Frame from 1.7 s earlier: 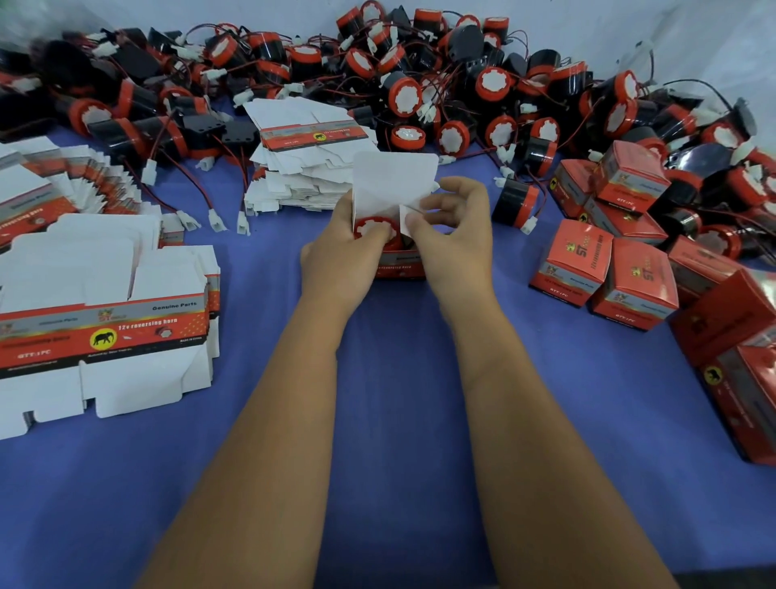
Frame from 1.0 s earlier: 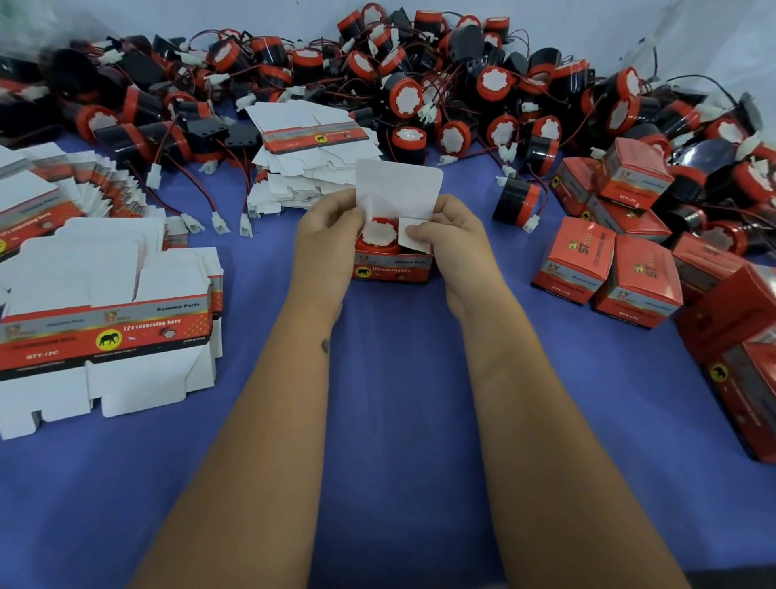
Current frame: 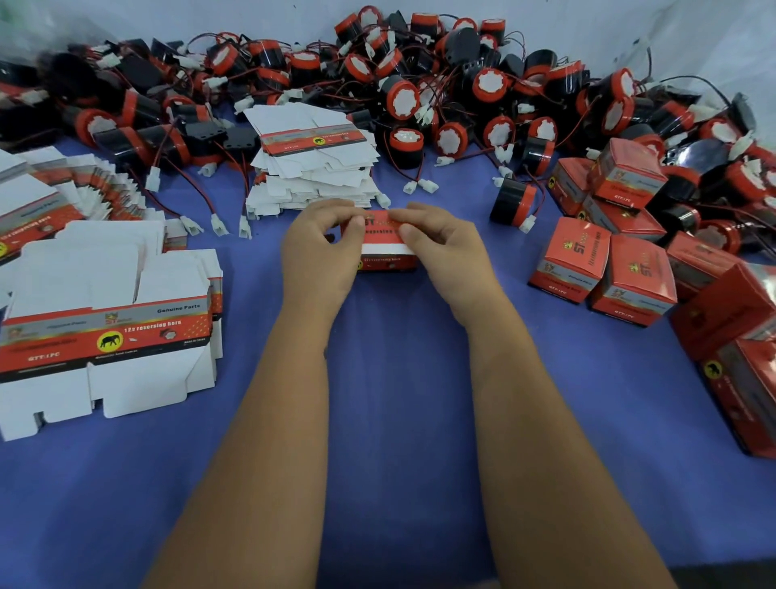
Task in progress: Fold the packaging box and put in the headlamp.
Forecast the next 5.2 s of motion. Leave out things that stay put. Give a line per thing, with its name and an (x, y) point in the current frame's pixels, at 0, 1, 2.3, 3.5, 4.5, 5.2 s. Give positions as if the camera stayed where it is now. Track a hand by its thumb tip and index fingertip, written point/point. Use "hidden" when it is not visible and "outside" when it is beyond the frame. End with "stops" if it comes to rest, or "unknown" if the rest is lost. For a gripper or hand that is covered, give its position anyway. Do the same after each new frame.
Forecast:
small red packaging box: (387, 240) (386, 241) (381, 232) (386, 232) (391, 234) (414, 252)
left hand: (353, 219)/(368, 210) (364, 234)/(383, 199) (389, 238)/(388, 205) (381, 222)/(385, 206) (361, 218)/(378, 200) (345, 205)/(377, 207)
right hand: (402, 231)/(393, 212) (396, 227)/(396, 207) (417, 232)/(408, 215) (414, 231)/(416, 238) (418, 220)/(404, 204) (456, 204)/(450, 165)

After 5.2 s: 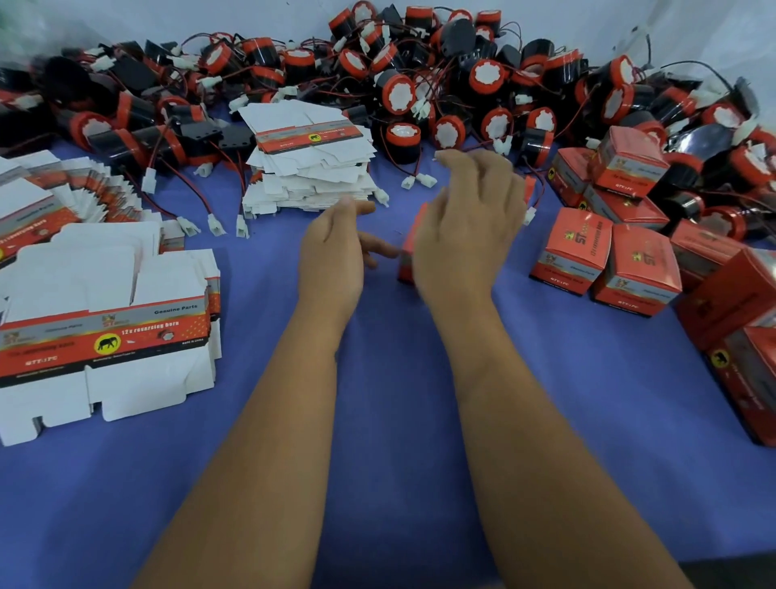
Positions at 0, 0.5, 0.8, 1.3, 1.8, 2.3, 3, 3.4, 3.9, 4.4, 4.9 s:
small red packaging box: (412, 247) (496, 251) (543, 262) stops
small red packaging box: (308, 136) (308, 136) (308, 136) (305, 131) (353, 175) (379, 174) (339, 189) (359, 203) (382, 216) stops
small red packaging box: (572, 250) (572, 250) (598, 247) stops
small red packaging box: (638, 271) (638, 271) (663, 271) stops
left hand: (342, 200)/(374, 202) (294, 211)/(324, 205) (326, 217)/(349, 213) (324, 192)/(316, 133) (321, 194)/(333, 179) (358, 208)/(358, 189) (290, 180)/(307, 215) (297, 188)/(301, 208) (340, 168)/(360, 157) (363, 201)/(367, 167) (355, 199)/(367, 171)
right hand: (454, 196)/(447, 157) (390, 215)/(400, 213) (439, 233)/(445, 225) (419, 240)/(424, 236) (415, 238)/(423, 223) (395, 212)/(441, 158) (389, 239)/(389, 164) (370, 205)/(392, 176) (385, 186)/(398, 176) (395, 188)/(393, 174) (401, 209)/(393, 176)

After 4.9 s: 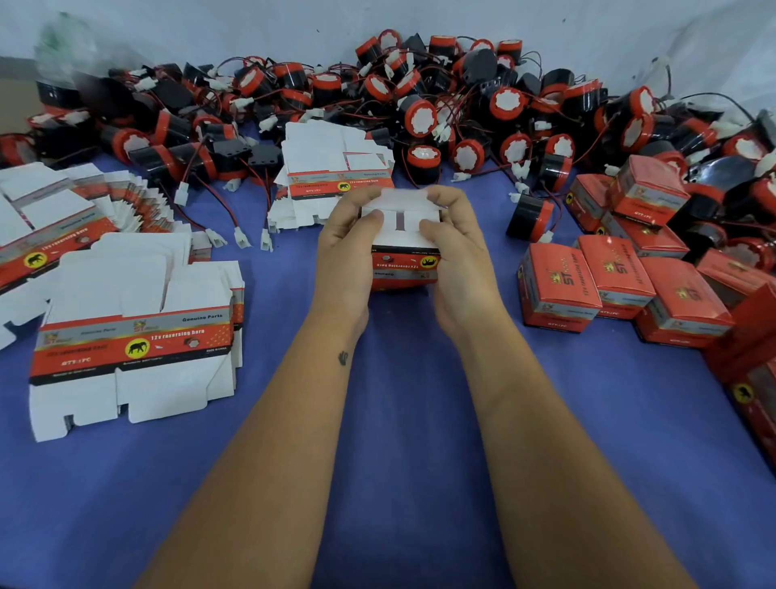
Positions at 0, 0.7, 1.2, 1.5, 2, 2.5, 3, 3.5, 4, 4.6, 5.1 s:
small red packaging box: (403, 240) (402, 246) (415, 232) (404, 216) (373, 211) (374, 208) (355, 208) (366, 211) (387, 237) (385, 232) (394, 253)
black and red headlamp: (530, 219) (530, 219) (530, 219) (530, 219) (535, 213) (532, 210) (416, 226) (445, 221) (399, 219) (390, 238) (375, 242)
left hand: (377, 219)/(390, 194) (381, 237)/(390, 204) (359, 208)/(384, 180) (374, 201)/(373, 187) (393, 234)/(347, 206) (392, 228)/(351, 206) (377, 222)/(332, 206) (380, 236)/(329, 203) (391, 256)/(381, 222) (401, 258)/(376, 208) (391, 235)/(377, 214)
right hand: (421, 230)/(415, 199) (416, 243)/(418, 202) (455, 202)/(427, 214) (449, 232)/(436, 211) (473, 228)/(504, 190) (487, 224)/(498, 214) (439, 224)/(451, 200) (429, 233)/(459, 198) (392, 251)/(410, 188) (396, 233)/(395, 238) (454, 196)/(455, 185)

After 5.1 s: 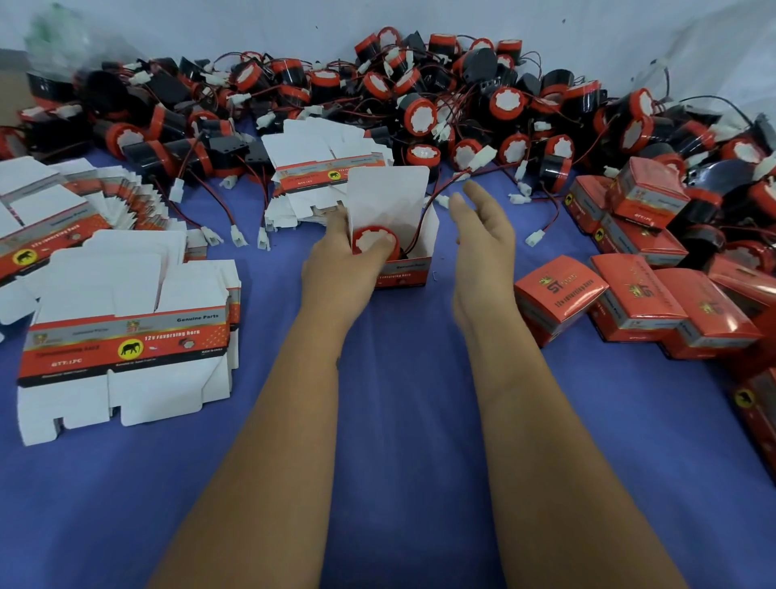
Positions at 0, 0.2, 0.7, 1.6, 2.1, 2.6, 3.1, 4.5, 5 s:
left hand: (391, 235)/(376, 213) (392, 239)/(378, 215) (396, 239)/(383, 210) (393, 234)/(379, 218) (391, 236)/(378, 216) (378, 227)/(382, 215) (391, 236)/(384, 209) (380, 239)/(398, 215) (371, 244)/(391, 209)
right hand: (454, 196)/(456, 185) (521, 180)/(463, 168) (422, 206)/(414, 193) (421, 239)/(412, 228) (419, 234)/(432, 193) (409, 232)/(391, 229) (419, 230)/(435, 197) (418, 249)/(396, 223) (397, 251)/(393, 220)

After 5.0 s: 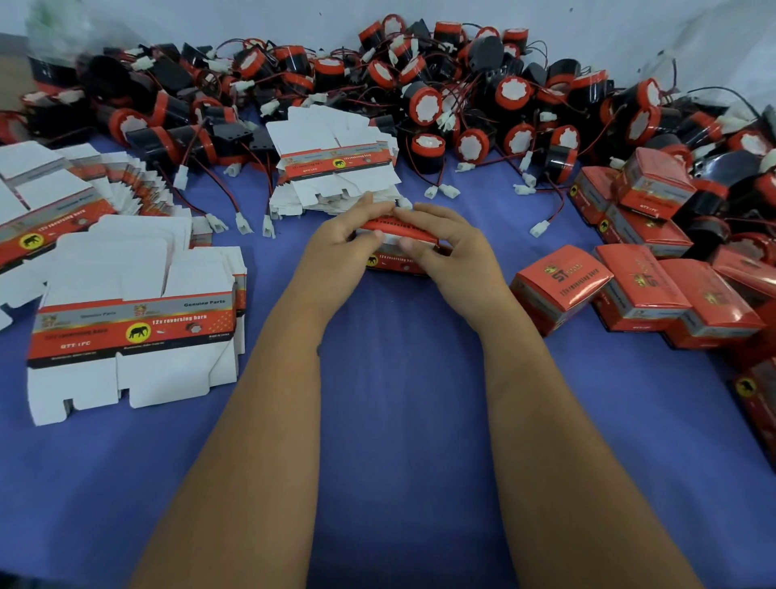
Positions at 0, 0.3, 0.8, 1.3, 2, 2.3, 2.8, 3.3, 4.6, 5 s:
small red packaging box: (560, 288) (560, 288) (560, 288) (560, 288) (560, 288) (572, 301) (622, 345) (746, 352) stops
small red packaging box: (398, 245) (399, 240) (406, 239) (410, 237) (416, 233) (410, 237) (456, 242) (475, 221) (634, 243) (634, 243)
small red packaging box: (640, 287) (640, 287) (640, 287) (640, 287) (640, 287) (640, 287) (670, 305) (762, 293) stops
small red packaging box: (711, 302) (711, 302) (711, 302) (711, 302) (711, 302) (711, 302) (738, 313) (741, 314) (741, 314) hidden
left hand: (377, 232)/(397, 196) (380, 224)/(384, 208) (398, 248)/(396, 212) (393, 245)/(392, 238) (398, 226)/(409, 208) (356, 218)/(374, 209) (399, 232)/(429, 223) (389, 240)/(418, 236) (371, 234)/(400, 229) (348, 230)/(347, 192)
right hand: (403, 240)/(399, 208) (409, 225)/(409, 202) (431, 212)/(422, 218) (431, 225)/(435, 205) (443, 221)/(432, 200) (517, 221)/(532, 194) (538, 210)/(536, 189) (485, 225)/(492, 219) (435, 227)/(433, 202) (384, 252)/(380, 246)

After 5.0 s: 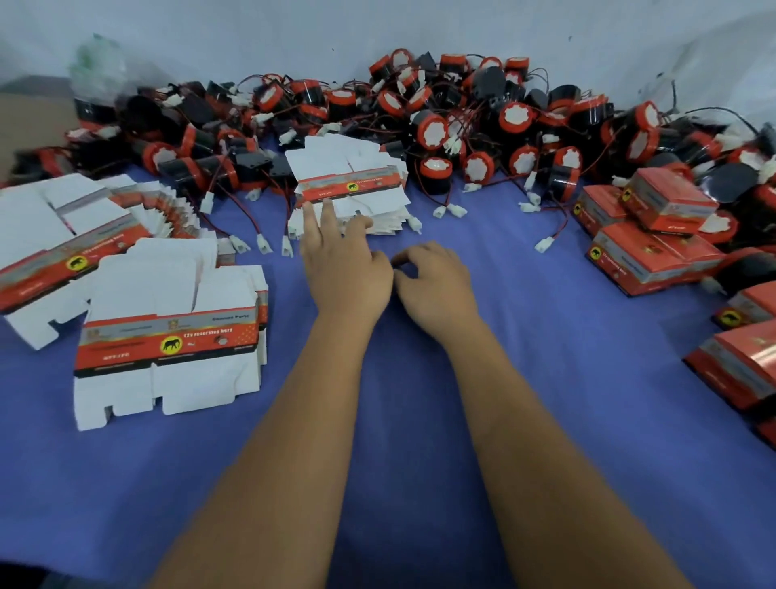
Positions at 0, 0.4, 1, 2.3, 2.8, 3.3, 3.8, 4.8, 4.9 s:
small red packaging box: (348, 186) (361, 195) (417, 214) (396, 241) (423, 242) (429, 246) (434, 245) (414, 252) (414, 253)
left hand: (361, 249)/(360, 214) (338, 239)/(333, 199) (377, 238)/(380, 219) (349, 206)/(371, 208) (405, 230)/(418, 198) (397, 224)/(416, 200) (408, 233)/(421, 199) (381, 222)/(397, 215) (384, 224)/(394, 224)
right hand: (396, 270)/(391, 264) (402, 266)/(391, 266) (406, 241)/(456, 190) (391, 234)/(407, 227) (425, 224)/(430, 214) (430, 224)/(438, 207) (434, 223)/(439, 209) (439, 226)/(426, 219) (433, 225)/(427, 225)

